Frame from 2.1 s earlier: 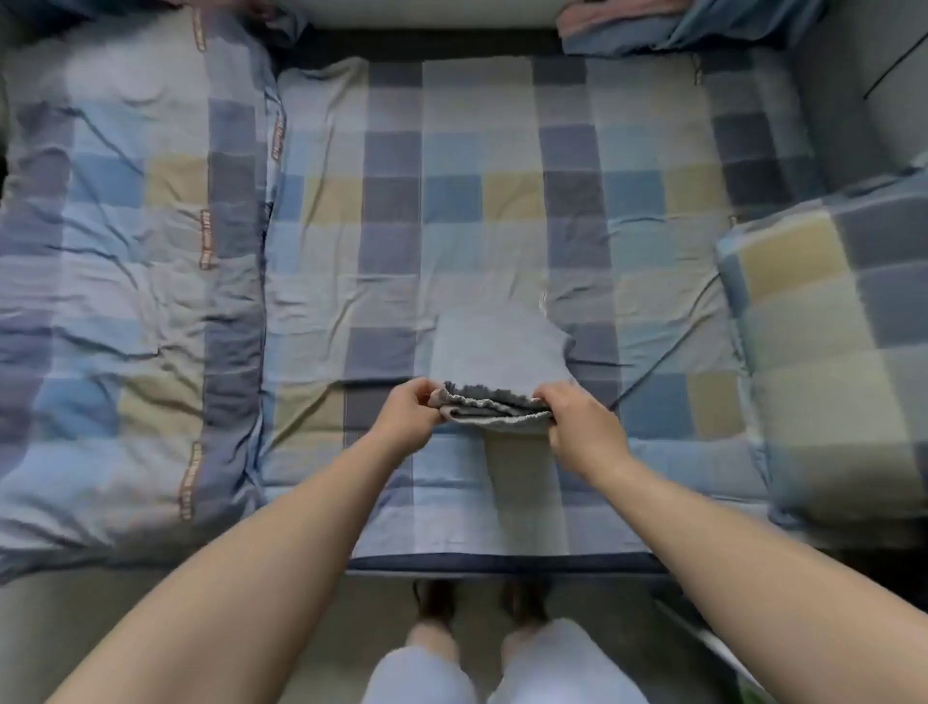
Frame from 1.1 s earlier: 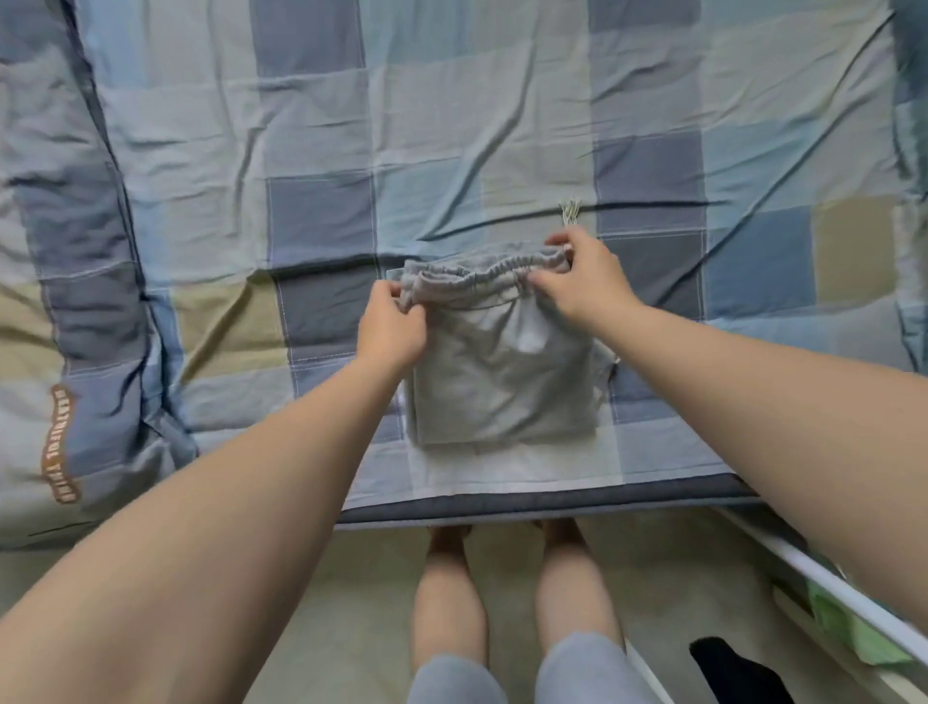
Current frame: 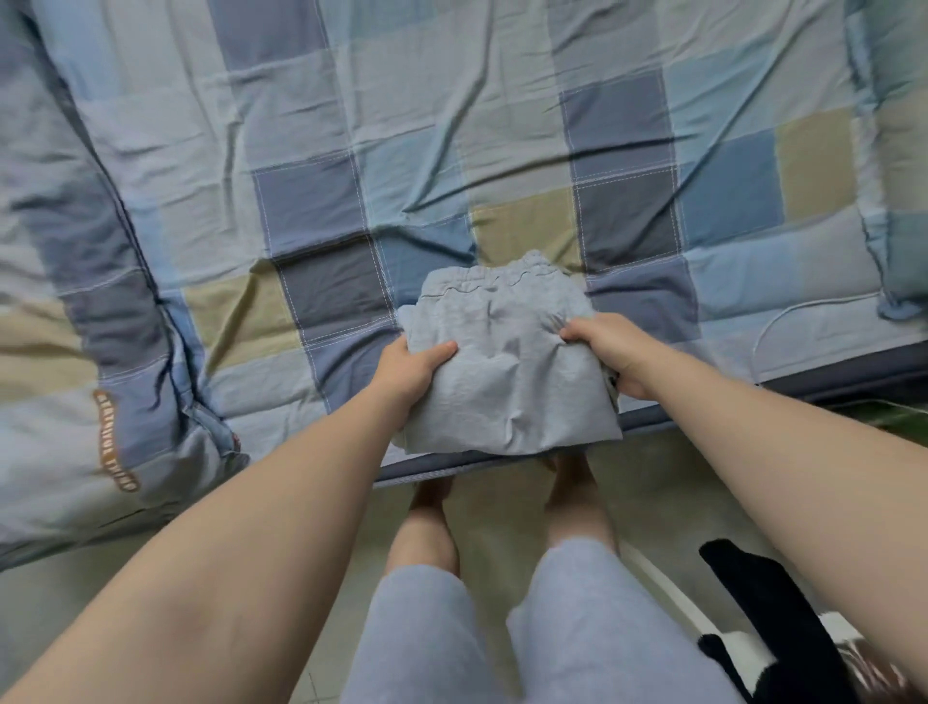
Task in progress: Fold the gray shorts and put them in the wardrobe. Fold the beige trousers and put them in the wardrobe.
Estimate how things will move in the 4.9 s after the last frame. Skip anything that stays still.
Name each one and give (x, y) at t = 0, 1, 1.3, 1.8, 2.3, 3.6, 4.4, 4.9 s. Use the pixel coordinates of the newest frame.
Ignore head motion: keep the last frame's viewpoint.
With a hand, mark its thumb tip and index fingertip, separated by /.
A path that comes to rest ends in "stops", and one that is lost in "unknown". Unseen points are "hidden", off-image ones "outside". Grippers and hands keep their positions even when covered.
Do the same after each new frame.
gray shorts: (508, 360) hidden hidden hidden outside outside outside outside

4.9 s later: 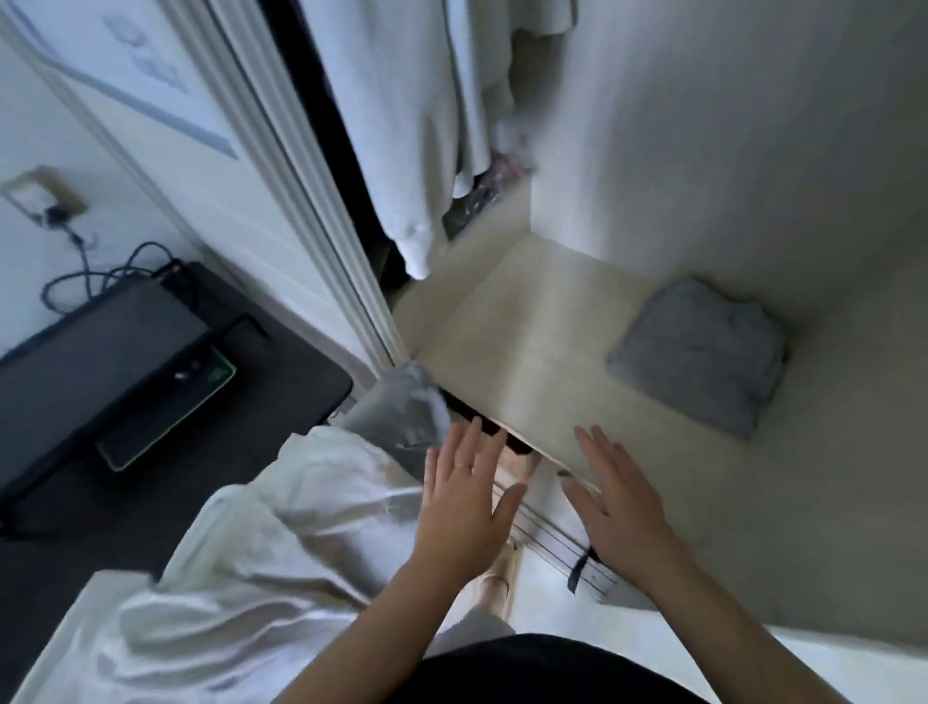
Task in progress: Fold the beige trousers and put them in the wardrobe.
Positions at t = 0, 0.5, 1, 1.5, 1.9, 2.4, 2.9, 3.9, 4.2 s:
beige trousers: (268, 573) (268, 573) (312, 574) (325, 564) (275, 598) outside outside outside outside
left hand: (520, 481)/(502, 426) (289, 641)/(249, 602) (176, 576)/(159, 602) (128, 611)/(139, 631) outside unknown
right hand: (566, 476)/(577, 426) (395, 589)/(383, 520) (230, 508)/(286, 476) (268, 461)/(269, 462) outside unknown

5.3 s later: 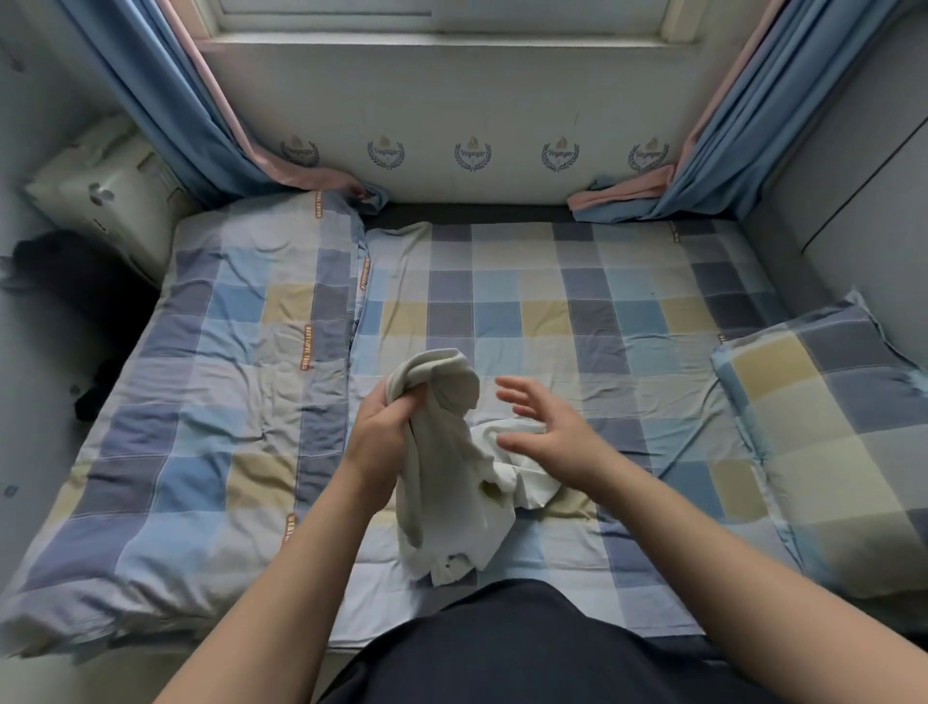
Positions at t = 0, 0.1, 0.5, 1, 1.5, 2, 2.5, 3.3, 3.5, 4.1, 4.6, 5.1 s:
beige trousers: (452, 472) (453, 475) (432, 474) (490, 415) (463, 435) (481, 483) (495, 469) (470, 523) (490, 494) (499, 486) (483, 493) (436, 479)
left hand: (420, 388)/(437, 373) (419, 378)/(443, 365) (388, 366)/(406, 365) (509, 435)/(486, 403) (438, 364)/(449, 399) (461, 377)/(475, 393) (487, 478)/(457, 441) (473, 415)/(477, 415) (450, 398)/(443, 388) (509, 432)/(499, 454) (450, 444)/(462, 426) (353, 413)/(391, 424)
right hand: (494, 438)/(493, 384) (473, 452)/(471, 394) (483, 436)/(489, 453) (501, 312)/(494, 340) (507, 362)/(501, 352) (483, 477)/(477, 462) (511, 355)/(500, 370) (508, 468)/(504, 460) (534, 415)/(530, 417) (526, 483)/(518, 461) (545, 442)/(546, 440) (430, 427)/(421, 411)

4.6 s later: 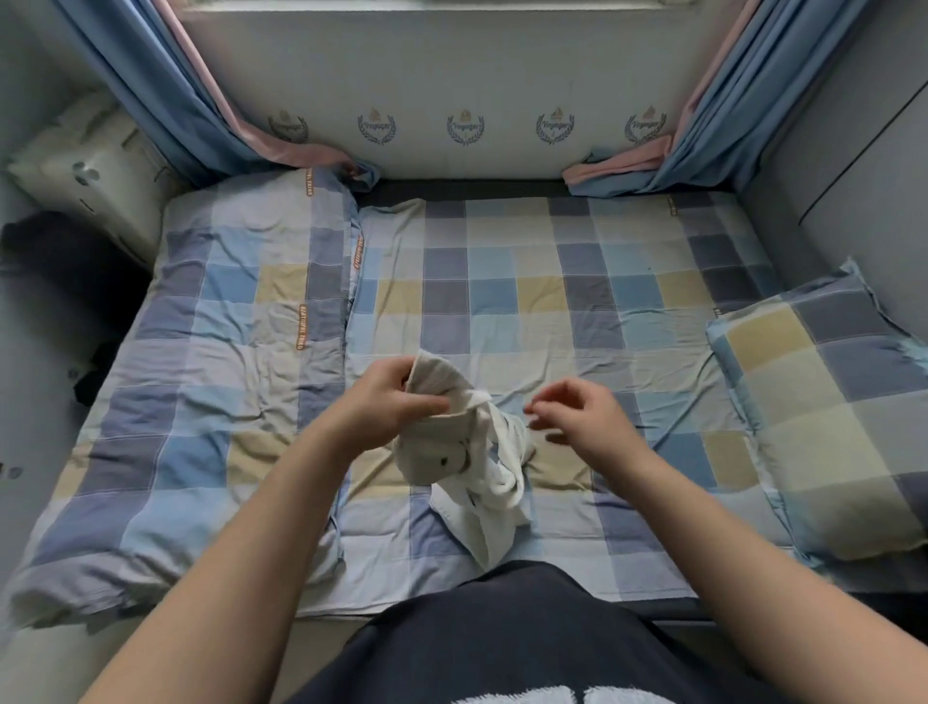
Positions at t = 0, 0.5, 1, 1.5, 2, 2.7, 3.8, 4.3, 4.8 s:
beige trousers: (471, 457) (423, 444) (433, 443) (457, 466) (453, 470) (440, 357) outside outside outside
left hand: (438, 412)/(449, 393) (338, 378)/(376, 389) (292, 361)/(316, 354) (265, 439)/(279, 435) (273, 466)/(276, 456) (253, 257)/(257, 264) outside unknown
right hand: (533, 407)/(533, 405) (418, 395)/(408, 379) (531, 351)/(519, 355) (656, 394)/(647, 389) (657, 404)/(629, 393) (689, 185)/(653, 171) outside unknown

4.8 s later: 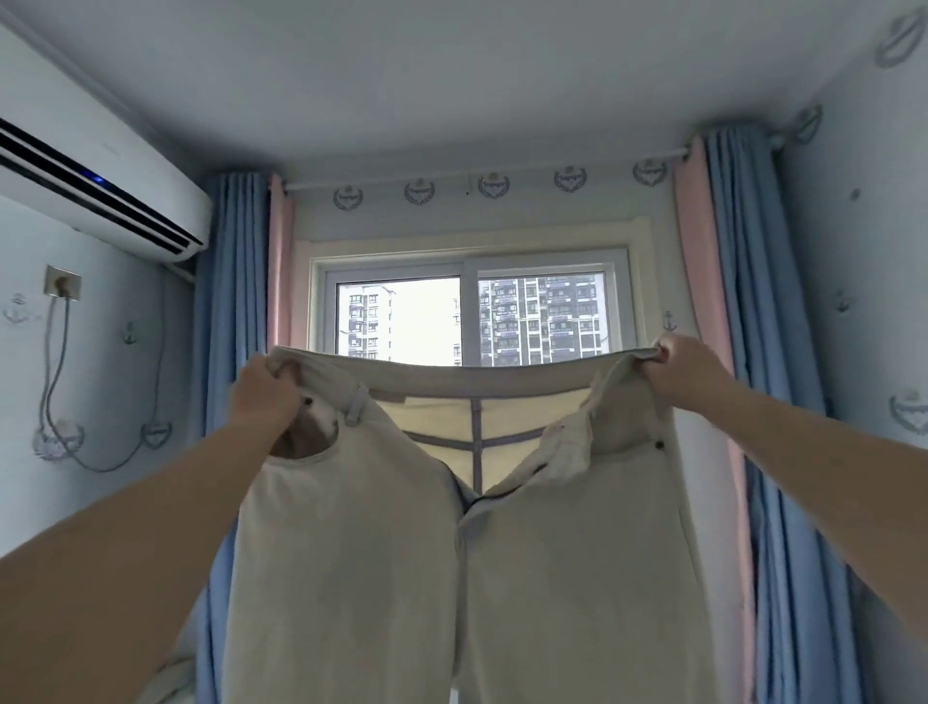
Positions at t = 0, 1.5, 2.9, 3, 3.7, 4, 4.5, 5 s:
beige trousers: (467, 544) (503, 566) outside hidden hidden hidden hidden hidden
left hand: (286, 366)/(278, 377) (455, 410)/(461, 379) outside outside unknown
right hand: (641, 365)/(654, 372) (547, 370)/(573, 368) outside outside unknown

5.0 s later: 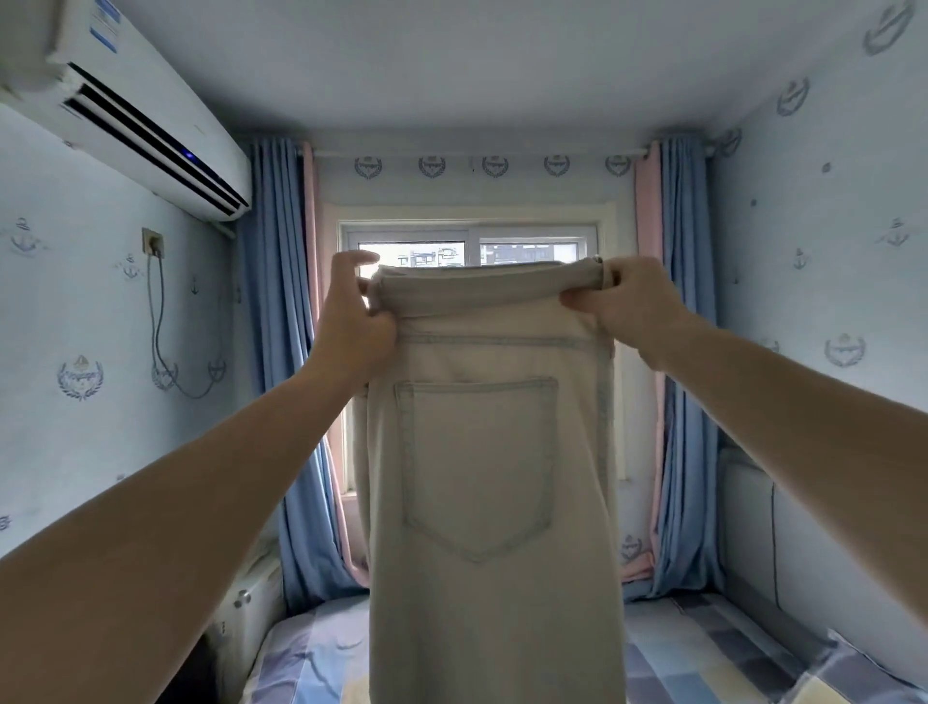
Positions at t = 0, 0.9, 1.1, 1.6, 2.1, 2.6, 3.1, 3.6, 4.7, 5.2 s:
beige trousers: (493, 501) (425, 571) (398, 625) outside outside outside outside outside outside outside
left hand: (377, 318)/(380, 261) (356, 468)/(350, 451) (347, 553)/(345, 535) (338, 667)/(336, 661) outside outside outside outside outside outside
right hand: (567, 300)/(589, 292) (453, 445)/(463, 449) (429, 526)/(438, 529) (405, 649)/(405, 650) outside outside outside outside outside outside

